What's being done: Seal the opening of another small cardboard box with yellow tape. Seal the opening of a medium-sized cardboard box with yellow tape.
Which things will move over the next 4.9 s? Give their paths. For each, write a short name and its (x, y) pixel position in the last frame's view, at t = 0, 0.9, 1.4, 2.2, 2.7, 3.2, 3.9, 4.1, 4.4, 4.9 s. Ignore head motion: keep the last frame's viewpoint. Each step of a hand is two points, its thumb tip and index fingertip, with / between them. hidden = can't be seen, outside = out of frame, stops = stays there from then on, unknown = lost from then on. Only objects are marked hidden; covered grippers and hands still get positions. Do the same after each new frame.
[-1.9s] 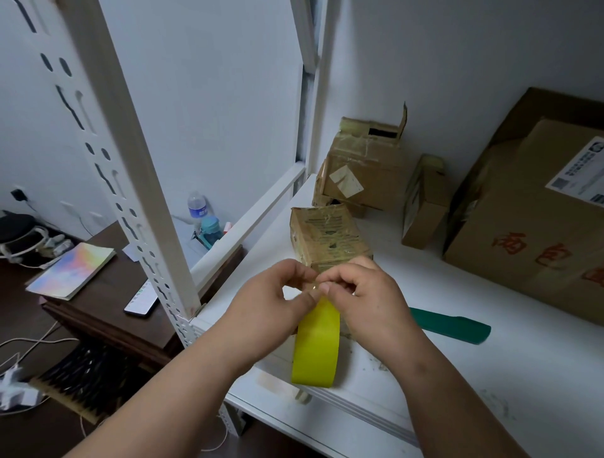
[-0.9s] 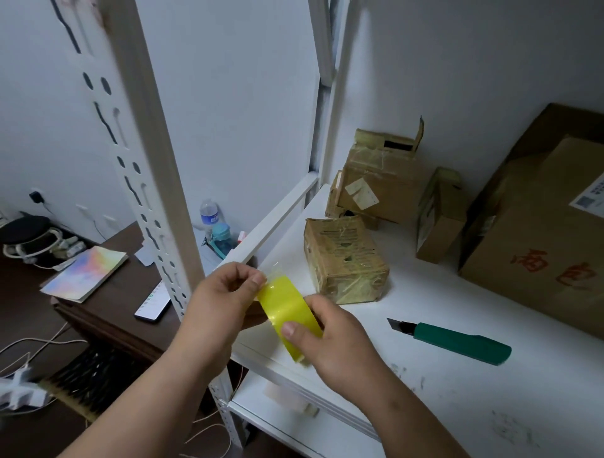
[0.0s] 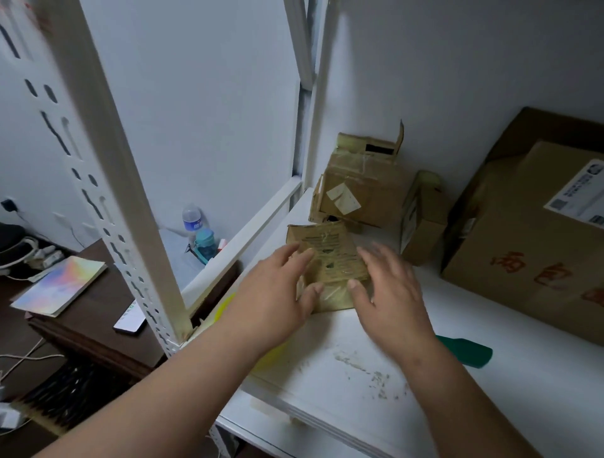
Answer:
small taped cardboard box: (327, 263) (333, 265) (404, 264) outside outside outside outside outside hidden hidden
left hand: (322, 281)/(314, 243) (335, 286)/(322, 246) (403, 303)/(381, 253) outside outside outside outside outside outside (418, 305)/(408, 288)
right hand: (355, 277)/(356, 248) (359, 282)/(349, 250) (424, 290)/(428, 260) outside outside outside outside outside outside (500, 303)/(480, 315)

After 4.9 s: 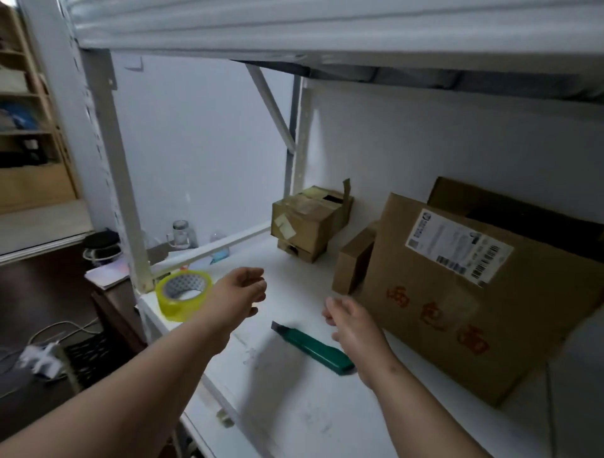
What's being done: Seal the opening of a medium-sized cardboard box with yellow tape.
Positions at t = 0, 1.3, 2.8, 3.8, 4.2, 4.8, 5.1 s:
medium taped cardboard box: (311, 216) (288, 209) (251, 341) (253, 328) (250, 326) (238, 325) (230, 326)
left hand: (263, 284)/(265, 274) (248, 202)/(246, 207) (224, 287)/(233, 286) (263, 333)/(286, 296) (254, 341)/(283, 325) (239, 279)/(255, 255) (191, 278)/(209, 269)
right hand: (329, 300)/(323, 312) (291, 219)/(298, 230) (273, 391)/(277, 377) (280, 348)/(326, 329) (281, 351)/(323, 331) (279, 324)/(318, 313) (250, 291)/(271, 273)

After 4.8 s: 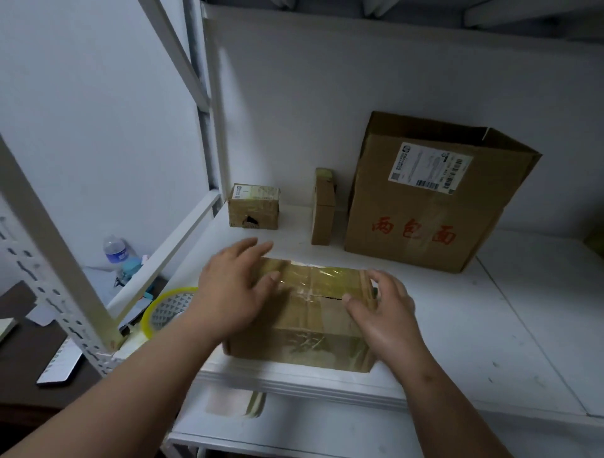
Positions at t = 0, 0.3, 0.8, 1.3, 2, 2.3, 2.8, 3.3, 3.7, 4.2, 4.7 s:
yellow tape roll: (170, 314) (188, 325) (176, 317) (166, 260) (310, 253) (363, 258) (368, 249) (358, 247) (376, 272) (406, 386) (355, 417)
left hand: (279, 269)/(272, 238) (192, 298)/(203, 279) (185, 319)/(180, 334) (152, 232)/(164, 239) (228, 209)/(249, 249) (306, 267)/(314, 303) (299, 257)/(298, 268) (295, 255)/(286, 256) (286, 238)/(283, 241) (321, 249)/(320, 254) (328, 258)/(327, 262)
right hand: (345, 292)/(363, 266) (303, 275)/(310, 249) (257, 271)/(254, 256) (253, 266)/(243, 256) (293, 290)/(300, 292) (335, 299)/(340, 292) (388, 295)/(409, 272) (367, 260)/(354, 227) (375, 313)/(382, 254) (450, 428)/(403, 372) (361, 418)/(342, 392)

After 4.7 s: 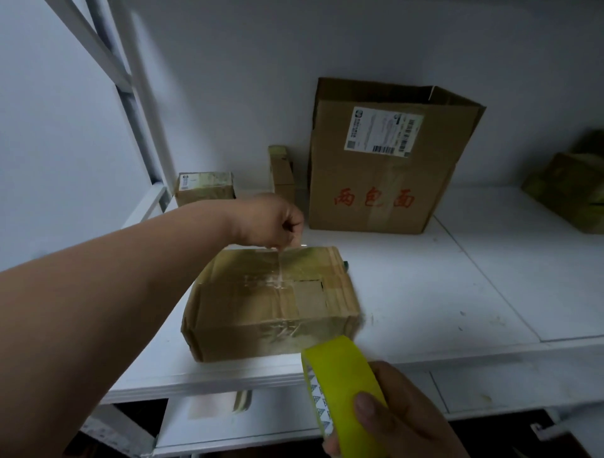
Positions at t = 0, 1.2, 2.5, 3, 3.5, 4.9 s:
yellow tape roll: (344, 399) (328, 396) (315, 379) (313, 379) (313, 373) (313, 373)
left hand: (294, 240)/(294, 244) (296, 235)/(299, 240) (301, 255)/(298, 248) (309, 301)/(313, 255) (286, 314)/(306, 280) (249, 311)/(305, 283)
right hand: (352, 409)/(328, 379) (309, 364)/(310, 360) (305, 366)/(299, 346) (292, 385)/(297, 350) (316, 306)/(304, 272) (343, 384)/(330, 331)

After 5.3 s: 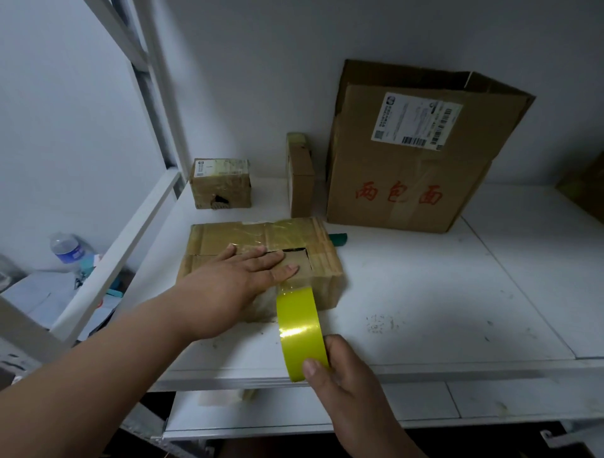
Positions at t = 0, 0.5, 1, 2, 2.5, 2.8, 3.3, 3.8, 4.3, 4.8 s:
yellow tape roll: (301, 333) (296, 342) (280, 331) (268, 311) (272, 310) (272, 312) (263, 313) (257, 318) (254, 331) (259, 328)
medium taped cardboard box: (261, 267) (248, 258) (235, 251) stops
green utility knife: (337, 239) (337, 239) (337, 239) (337, 239) (319, 231) (326, 238) (352, 219) (263, 205) (256, 218) (290, 223)
left hand: (250, 286)/(296, 257) (244, 270)/(282, 242) (277, 257)/(268, 241) (240, 262)/(251, 231) (257, 269)/(261, 283) (277, 281)/(261, 276) (262, 292)/(269, 285) (255, 293)/(268, 285) (260, 307)/(273, 292) (263, 299)/(269, 296)
right hand: (305, 362)/(303, 346) (296, 333)/(298, 349) (283, 335)/(276, 331) (302, 296)/(297, 296) (322, 240)/(320, 217) (333, 243)/(338, 242) (360, 247)/(346, 229) (263, 232)/(265, 213) (259, 238)/(259, 223) (300, 242)/(292, 228)

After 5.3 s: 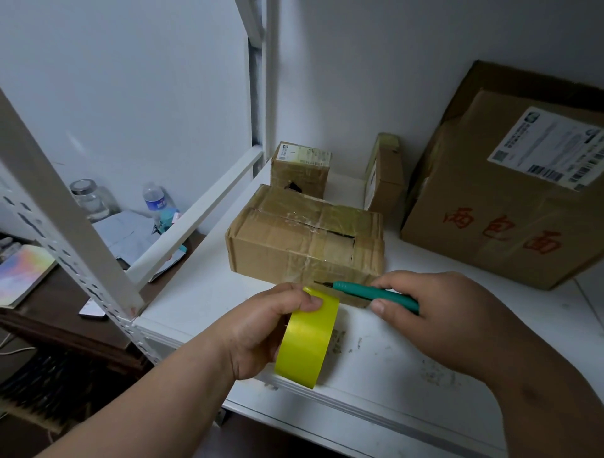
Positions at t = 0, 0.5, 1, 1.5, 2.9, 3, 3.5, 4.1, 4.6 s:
yellow tape roll: (307, 337) (308, 337) (292, 335) (290, 336) (267, 361) (267, 362) (276, 350) (304, 337) (297, 333)
green utility knife: (371, 294) (370, 293) (395, 300) (433, 304) (448, 331) stops
left hand: (323, 310)/(323, 300) (321, 313)/(323, 297) (309, 315)/(320, 298) (306, 315)/(319, 302) (280, 339)/(305, 322) (280, 338)/(305, 321) (283, 329)/(306, 300) (318, 294)/(310, 292) (290, 275)/(290, 281)
right hand: (372, 294)/(364, 282) (371, 290)/(365, 279) (396, 298)/(390, 295) (438, 324)/(432, 298) (353, 274)/(361, 274) (342, 258)/(358, 237) (334, 263)/(343, 235) (308, 303)/(318, 281) (297, 302)/(322, 266)

